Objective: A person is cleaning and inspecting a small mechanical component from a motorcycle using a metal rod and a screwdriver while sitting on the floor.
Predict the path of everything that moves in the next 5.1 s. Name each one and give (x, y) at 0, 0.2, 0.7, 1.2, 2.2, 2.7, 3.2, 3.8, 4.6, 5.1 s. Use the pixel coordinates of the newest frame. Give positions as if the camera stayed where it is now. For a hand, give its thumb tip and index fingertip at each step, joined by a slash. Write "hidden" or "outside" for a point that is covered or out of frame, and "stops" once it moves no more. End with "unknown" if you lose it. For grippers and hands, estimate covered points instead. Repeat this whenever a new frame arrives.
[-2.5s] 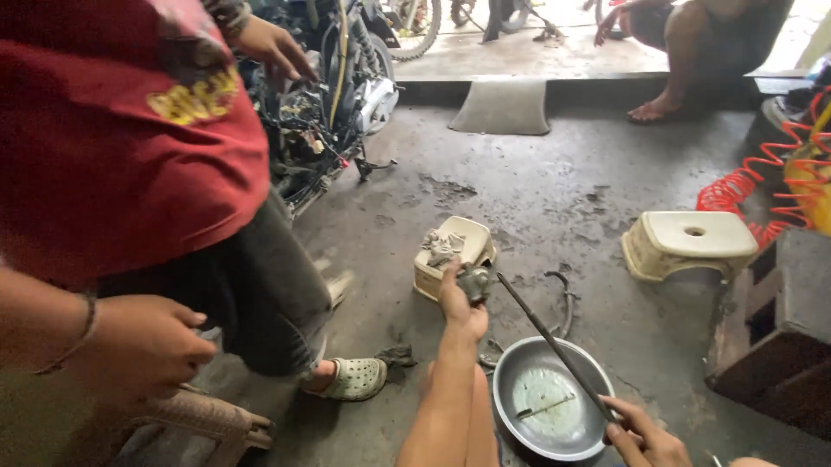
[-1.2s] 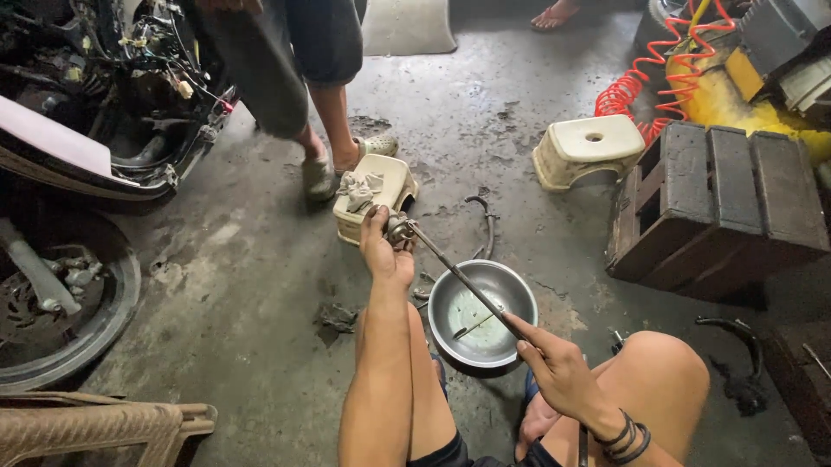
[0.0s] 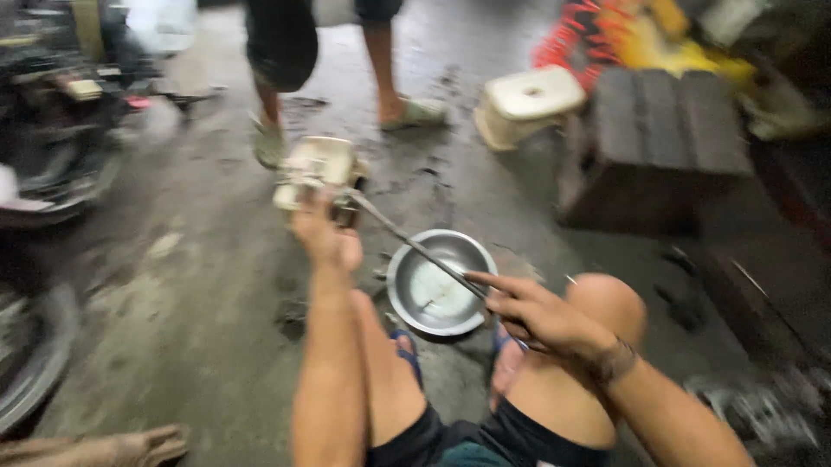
long T-handle screwdriver: (441, 266) (445, 241) (499, 179) (484, 174) (497, 183) (426, 195) (425, 189) (445, 159) (453, 181) (450, 202)
small metal valve body: (338, 206) (344, 191) (365, 223) (370, 236) (414, 241) (435, 253) (433, 242) (404, 218) (343, 220) (340, 222)
left hand: (329, 184)/(312, 178) (325, 172)/(309, 167) (355, 208)/(347, 212) (359, 220)/(353, 215) (404, 193)/(425, 174) (440, 210)/(447, 214) (434, 195)/(443, 200) (408, 210)/(387, 186) (327, 226)/(344, 204) (330, 218)/(327, 216)
right hand: (492, 303)/(467, 278) (503, 287)/(474, 256) (560, 241)/(535, 202) (554, 247)/(528, 206) (538, 259)/(531, 212) (479, 271)/(469, 227) (550, 360)/(481, 248) (514, 244)/(502, 217) (529, 259)/(514, 235) (538, 274)/(518, 256)

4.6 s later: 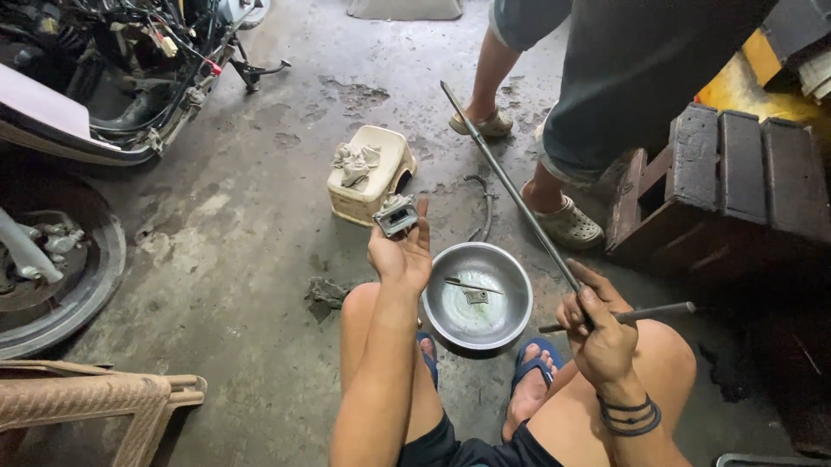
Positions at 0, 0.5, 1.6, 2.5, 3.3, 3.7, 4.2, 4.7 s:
long T-handle screwdriver: (517, 198) (511, 218) (505, 305) (507, 308) (506, 309) (511, 321) (514, 323) (520, 328)
left hand: (380, 220)/(399, 201) (387, 212)/(384, 210) (374, 210)/(378, 197) (373, 199)/(375, 198) (380, 203)/(347, 191) (394, 206)/(393, 203) (395, 214)/(389, 218) (388, 218)/(381, 222)
right hand: (583, 291)/(570, 264) (592, 310)/(572, 286) (622, 392)/(604, 372) (623, 389)/(600, 371) (626, 387)/(601, 372) (617, 401)/(579, 390) (629, 405)/(595, 402) (646, 416)/(622, 409)

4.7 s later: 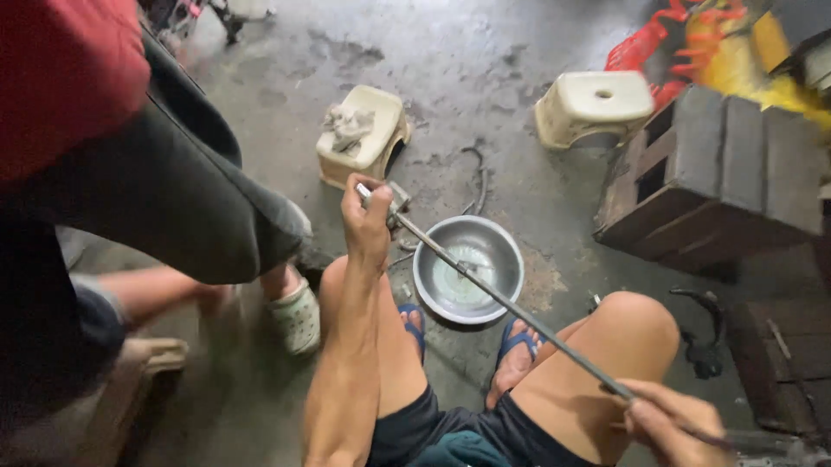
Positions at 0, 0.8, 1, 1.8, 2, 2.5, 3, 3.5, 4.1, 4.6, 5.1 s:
long T-handle screwdriver: (513, 307) (512, 282) (530, 254) (512, 192) (515, 190) (520, 195) (528, 200) (537, 203) (524, 216) (519, 198) (498, 203)
small metal valve body: (390, 200) (382, 194) (375, 190) (373, 175) (377, 176) (391, 178) (406, 183) (419, 185) (416, 186) (450, 201) (452, 205)
small round metal valve cover: hidden (393, 201) (387, 193) (386, 180) (390, 179) (406, 182) (421, 186) (432, 190) (429, 190) (464, 205) hidden
left hand: (386, 189)/(377, 193) (366, 178)/(378, 186) (358, 175)/(367, 181) (354, 165)/(355, 157) (359, 164)/(359, 158) (379, 167)/(380, 163) (393, 167)/(393, 165) (402, 174)/(404, 173) (398, 172)/(401, 172) (438, 185)/(435, 188) (441, 190)/(439, 190)
right hand: (633, 396)/(609, 389) (610, 461)/(584, 326) (614, 315)/(648, 309) (551, 198)/(548, 194) (551, 199)/(551, 191) (539, 195)/(541, 197) (531, 200)/(541, 203) (531, 202)/(533, 202) (498, 207)/(521, 225) (486, 193)/(483, 186) (474, 208)/(480, 202)

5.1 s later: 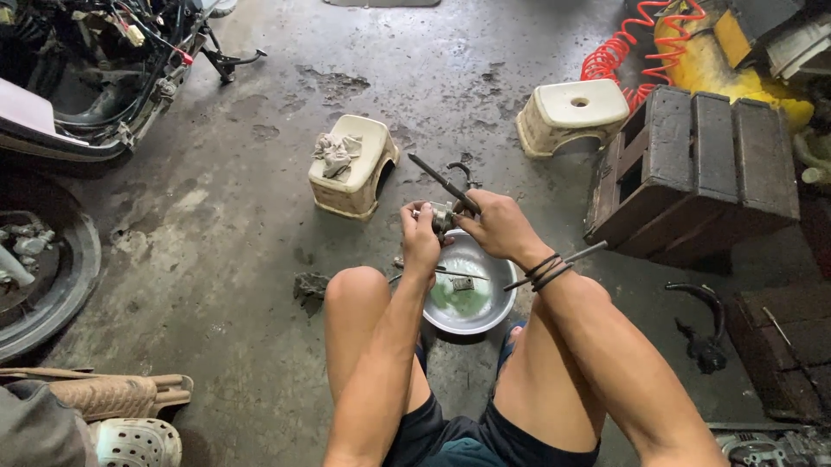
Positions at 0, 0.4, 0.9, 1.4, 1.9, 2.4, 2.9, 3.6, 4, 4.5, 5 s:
long T-handle screwdriver: (480, 213) (484, 213) (481, 215) (481, 217) (482, 219) (483, 221) (482, 217) (481, 220) (482, 220) (488, 220) (476, 231)
left hand: (425, 205)/(424, 205) (427, 207)/(427, 207) (428, 207)/(429, 208) (429, 206)/(427, 208) (426, 206)/(424, 206) (428, 206)/(427, 207) (428, 206)/(428, 207) (425, 206)/(424, 208) (431, 205)/(429, 207) (401, 203)/(417, 210) (421, 202)/(424, 218)
right hand: (457, 219)/(463, 213) (461, 218)/(465, 215) (461, 221)/(466, 217) (458, 215)/(471, 223) (458, 221)/(460, 220) (459, 220)/(464, 223) (456, 223)/(465, 220) (451, 223)/(464, 218) (458, 220)/(463, 223) (455, 226)/(461, 214) (441, 234)/(454, 228)

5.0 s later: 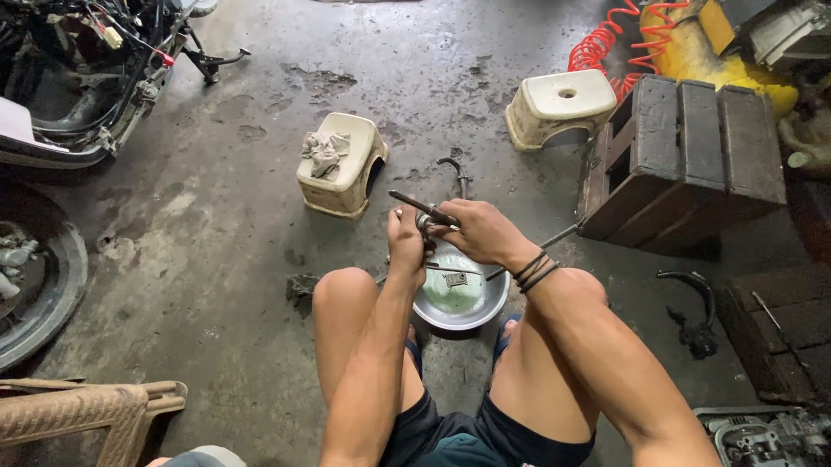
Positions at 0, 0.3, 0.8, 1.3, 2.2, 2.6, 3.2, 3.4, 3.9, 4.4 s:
long T-handle screwdriver: (465, 227) (457, 231) (485, 210) (481, 227) (482, 248) (484, 250) (485, 242) (485, 223) (478, 226) (495, 209)
small metal valve body: (422, 222) (422, 221) (405, 218) (400, 219) (395, 219) (395, 218) (396, 219) (400, 221) (429, 229) (451, 213)
small round metal valve cover: (433, 212) (439, 210) (451, 204) (450, 233) hidden hidden hidden (453, 294) stops
left hand: (409, 199)/(412, 216) (406, 191)/(411, 205) (386, 196)/(420, 212) (379, 200)/(407, 210) (376, 204)/(409, 204) (375, 203)/(404, 202) (376, 207)/(396, 209) (382, 203)/(406, 207) (413, 203)/(436, 215) (458, 236)/(449, 210)
right hand: (430, 232)/(443, 225) (433, 236)/(445, 231) (455, 203)/(458, 213) (451, 228)/(470, 241) (459, 253)/(472, 261) (464, 260)/(475, 267) (457, 248)/(473, 254) (454, 225)/(462, 224) (436, 239)/(435, 215) (462, 213)/(462, 199)

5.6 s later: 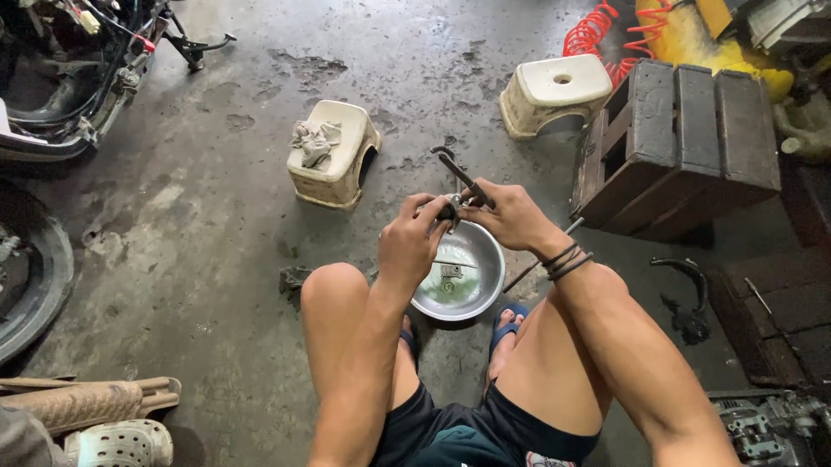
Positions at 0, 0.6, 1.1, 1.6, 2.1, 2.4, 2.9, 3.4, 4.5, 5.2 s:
small metal valve body: (449, 209) (453, 207) (456, 211) (459, 206) (458, 207) (461, 206) (455, 210) (451, 208) (450, 186) (450, 176)
left hand: (448, 223)/(447, 202) (447, 218)/(447, 208) (451, 221)/(446, 210) (454, 214)/(452, 203) (453, 215)/(452, 207) (454, 216)/(454, 208) (448, 213)/(447, 206) (441, 212)/(440, 206) (440, 203)/(435, 200) (445, 201)/(439, 200)
right hand: (458, 212)/(460, 197) (461, 212)/(460, 198) (462, 212)/(462, 200) (463, 206)/(464, 197) (460, 207)/(462, 196) (464, 206)/(465, 194) (461, 207)/(462, 197) (461, 209)/(460, 194) (455, 204)/(465, 189) (465, 191)/(472, 177)

